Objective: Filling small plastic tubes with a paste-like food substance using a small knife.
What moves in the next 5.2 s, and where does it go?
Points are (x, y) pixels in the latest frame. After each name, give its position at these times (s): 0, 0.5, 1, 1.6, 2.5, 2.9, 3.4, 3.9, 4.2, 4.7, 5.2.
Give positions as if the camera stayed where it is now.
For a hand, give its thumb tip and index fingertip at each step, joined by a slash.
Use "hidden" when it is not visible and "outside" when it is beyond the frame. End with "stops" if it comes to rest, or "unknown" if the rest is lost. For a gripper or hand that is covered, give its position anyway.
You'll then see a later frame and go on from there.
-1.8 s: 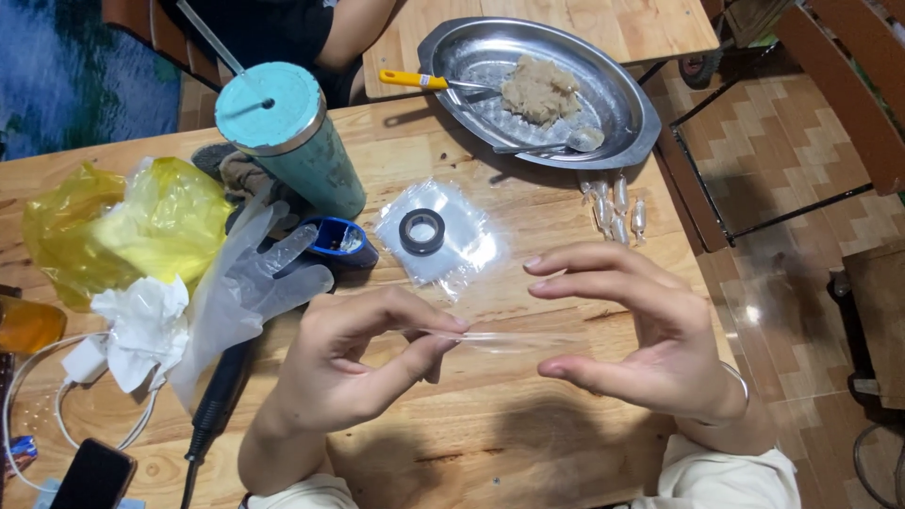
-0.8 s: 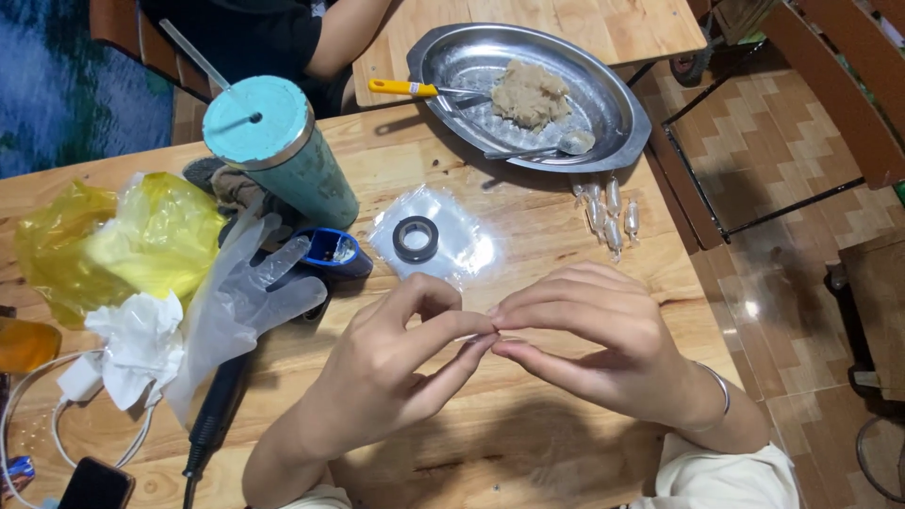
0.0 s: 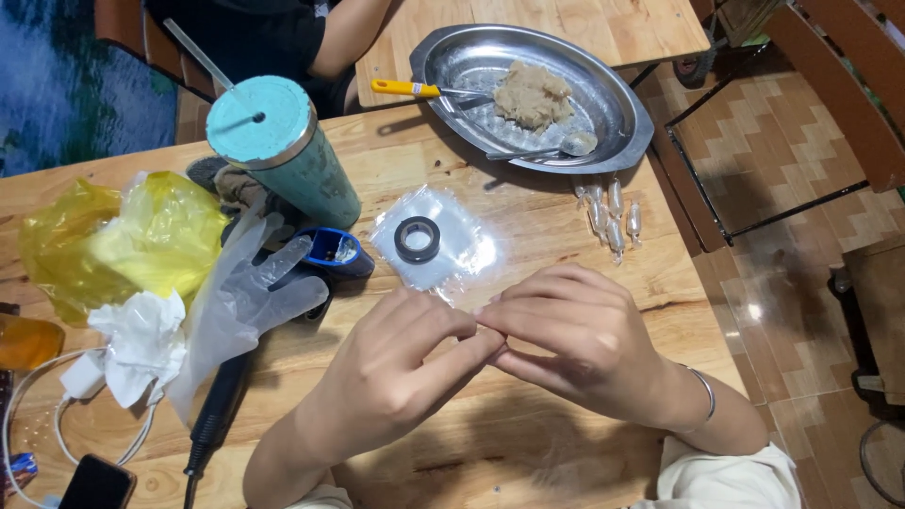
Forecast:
small clear plastic wrapper: (478, 317) (470, 303) (476, 316) (477, 313) (468, 301) (470, 303) (470, 302) (464, 298) stops
left hand: (482, 347)/(497, 330) (484, 337)/(486, 321) (492, 344)/(491, 332) (495, 344)/(490, 330) (480, 331)/(479, 320) (483, 332)/(482, 321) (488, 326)/(483, 319) (480, 326)/(481, 317) (478, 316)/(477, 315) (476, 327)/(481, 318) (480, 324)/(481, 319)
right hand: (485, 348)/(484, 317) (490, 319)/(506, 317) (489, 355)/(507, 309) (492, 327)/(505, 308) (479, 336)/(497, 312) (493, 308)/(499, 305) (499, 301)/(501, 305) (491, 313)/(498, 304) (487, 320)/(494, 310) (488, 313)/(498, 298) (494, 309)/(497, 296)

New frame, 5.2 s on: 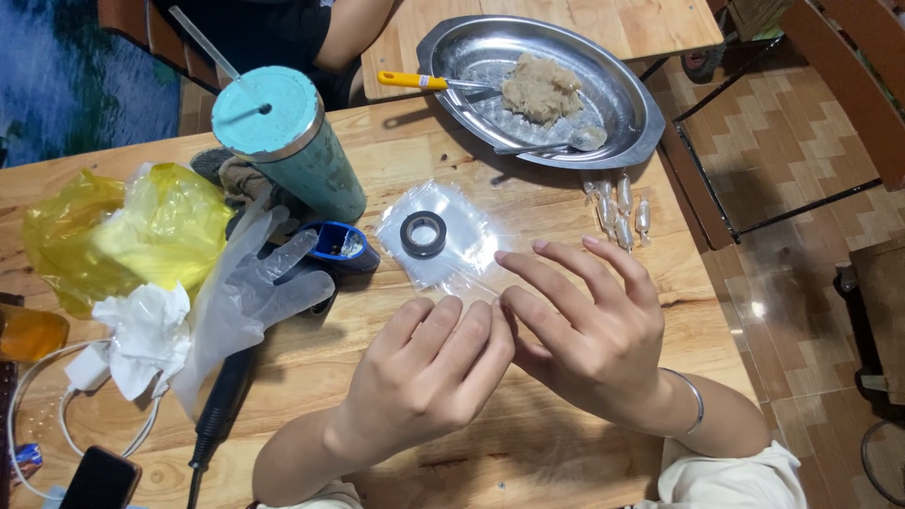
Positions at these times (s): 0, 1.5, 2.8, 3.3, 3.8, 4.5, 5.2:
small clear plastic wrapper: (479, 293) (522, 275) (550, 268) hidden hidden hidden hidden
small yellow-handled knife: (440, 82) (440, 82) (440, 82) (440, 82) (442, 83) (535, 141) (533, 139)
left hand: (493, 322)/(493, 317) (503, 296)/(516, 265) (549, 267)/(558, 259) (545, 263)/(552, 254) (528, 269)/(531, 266) (544, 259)/(546, 255) (543, 257)/(543, 256)
right hand: (507, 307)/(509, 294) (538, 284)/(537, 276) (561, 270)/(555, 267) (544, 216)/(544, 211) (406, 102)/(403, 71) (541, 142)/(545, 138) (537, 152)/(532, 140)

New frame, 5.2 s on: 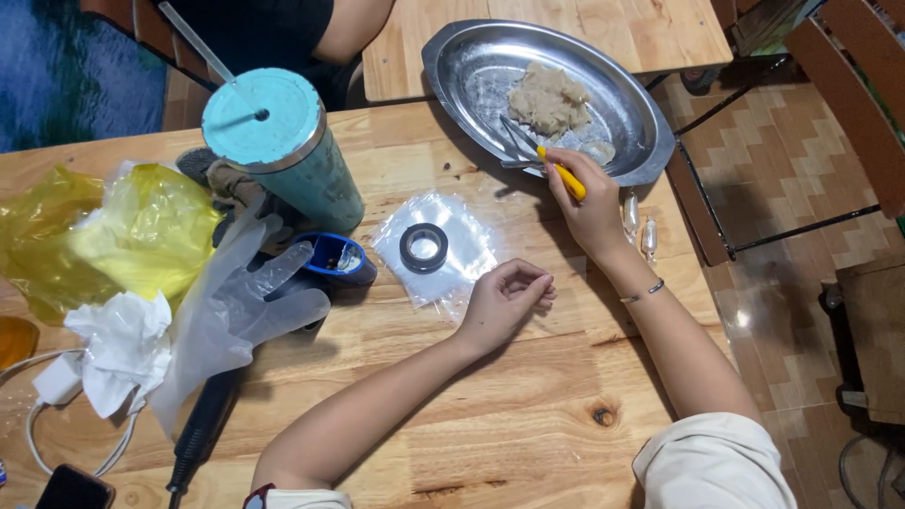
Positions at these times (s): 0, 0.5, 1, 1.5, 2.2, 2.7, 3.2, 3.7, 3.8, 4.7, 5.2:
small yellow-handled knife: (544, 154) (555, 150) (556, 150) (567, 142) (595, 127) (608, 127) (605, 128) (626, 130) (622, 138) (608, 146) (607, 145)
right hand: (548, 167)/(543, 155) (560, 160)/(557, 149) (557, 171)/(552, 152) (571, 159)/(568, 143) (611, 135)/(611, 123) (619, 139)/(625, 125) (611, 142)/(618, 129) (649, 129)/(650, 127) (650, 131)/(650, 134) (628, 135)/(630, 142) (626, 136)/(629, 142)

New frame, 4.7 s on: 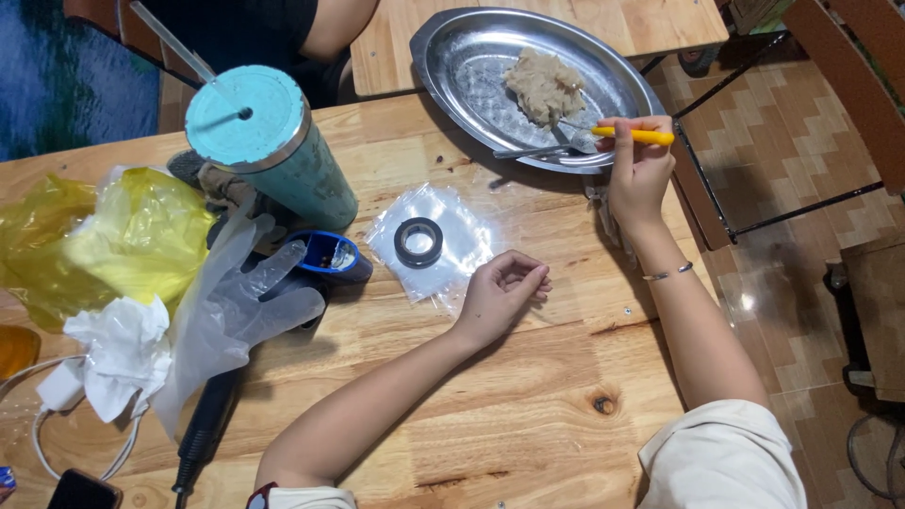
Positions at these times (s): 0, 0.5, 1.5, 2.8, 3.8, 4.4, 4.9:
right hand: (619, 119)/(622, 126) (618, 120)/(621, 127) (622, 124)/(618, 129) (614, 125)/(617, 129) (649, 113)/(621, 117) (611, 129)/(606, 134) (657, 111)/(630, 127)

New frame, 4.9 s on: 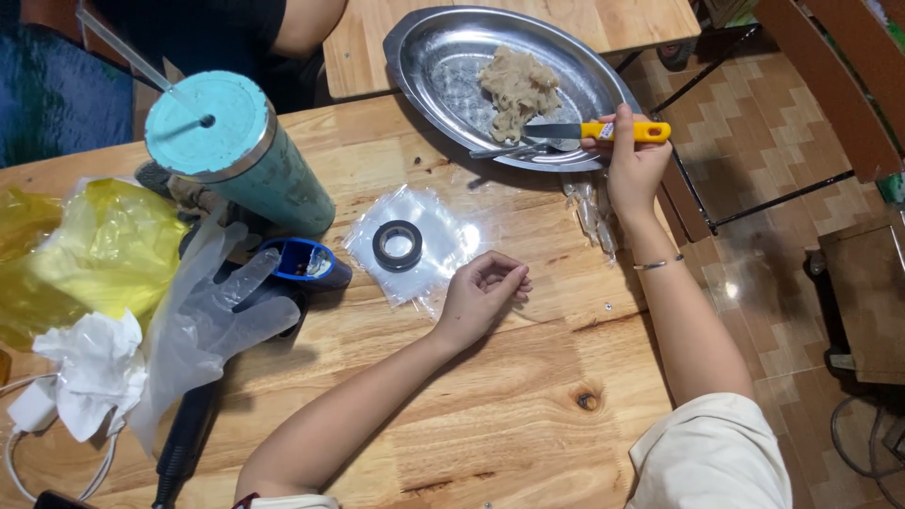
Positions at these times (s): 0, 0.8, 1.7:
small yellow-handled knife: (590, 130) (582, 118) (625, 180)
left hand: (524, 269)/(524, 268) (526, 269)/(526, 265) (438, 242)/(480, 206)
right hand: (627, 106)/(602, 122) (622, 106)/(610, 117) (664, 121)/(637, 81)

